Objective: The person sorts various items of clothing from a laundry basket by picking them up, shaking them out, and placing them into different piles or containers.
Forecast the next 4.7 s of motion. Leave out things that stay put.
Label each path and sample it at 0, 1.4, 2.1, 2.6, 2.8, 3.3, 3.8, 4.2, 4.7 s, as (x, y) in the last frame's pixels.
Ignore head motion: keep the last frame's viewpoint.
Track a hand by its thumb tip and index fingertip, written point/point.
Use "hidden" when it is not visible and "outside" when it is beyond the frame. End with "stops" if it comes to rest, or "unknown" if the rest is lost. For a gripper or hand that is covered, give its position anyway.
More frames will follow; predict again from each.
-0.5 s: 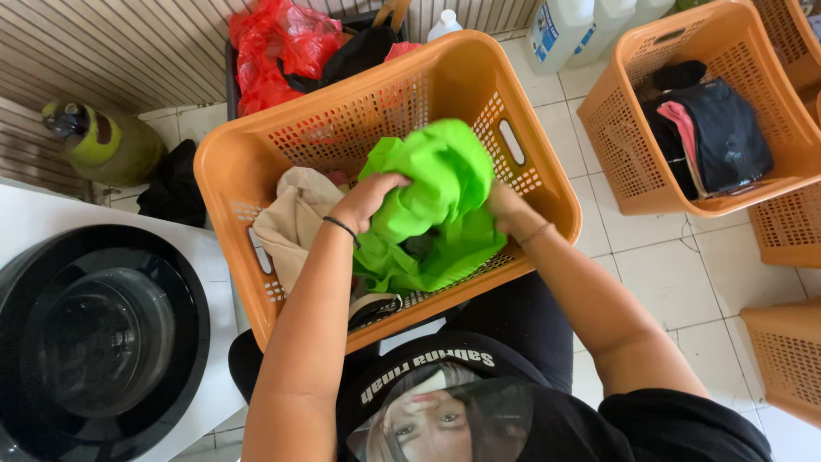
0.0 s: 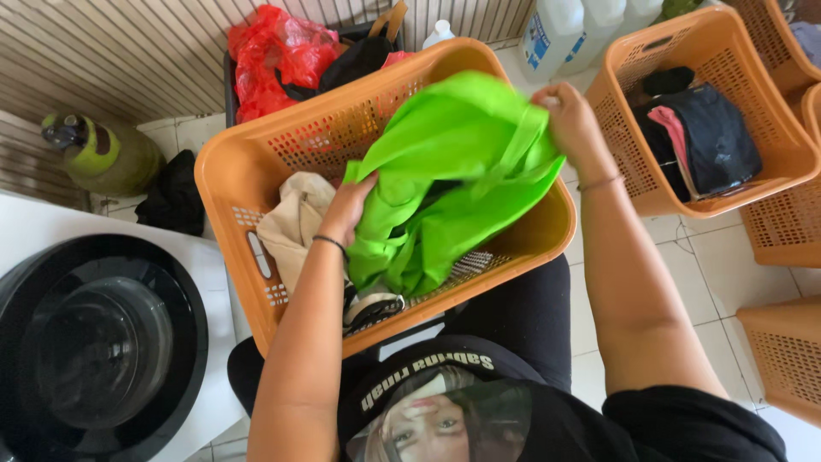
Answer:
bright green fabric bag: (449, 173) (428, 172) (437, 164) (426, 180) stops
off-white elastic-waist shorts: hidden (426, 228) (399, 252) (388, 256) (422, 220) (357, 236) (358, 267) (335, 296) (369, 285)
left hand: (375, 175)/(387, 175) (364, 157)/(327, 139) (374, 255)/(377, 243) (353, 251)/(363, 243) (354, 259)/(339, 234) (345, 287)/(345, 252) (341, 312)/(340, 278) (289, 298)/(310, 274) (344, 299)/(368, 289)
right hand: (544, 98)/(536, 94) (444, 233)/(438, 215) (458, 195)/(469, 173) (433, 275)/(424, 259) (468, 205)/(457, 201) (392, 273)/(379, 240) (394, 286)/(378, 253) (392, 370)/(380, 350) (383, 282)/(371, 258)

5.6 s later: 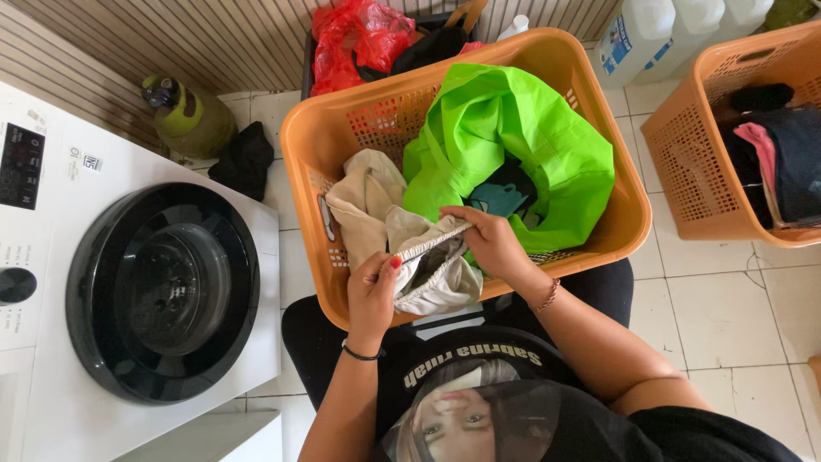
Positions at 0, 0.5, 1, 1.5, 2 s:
off-white elastic-waist shorts: (431, 263) (437, 265) (453, 269) (438, 270) (450, 249)
left hand: (396, 261)/(400, 272) (394, 242)/(381, 227) (414, 259)/(414, 258) (406, 239)/(412, 248) (470, 284)/(462, 264)
right hand: (465, 232)/(443, 209) (461, 241)/(432, 234) (462, 238)/(442, 225) (448, 258)/(449, 241) (467, 225)/(474, 222)

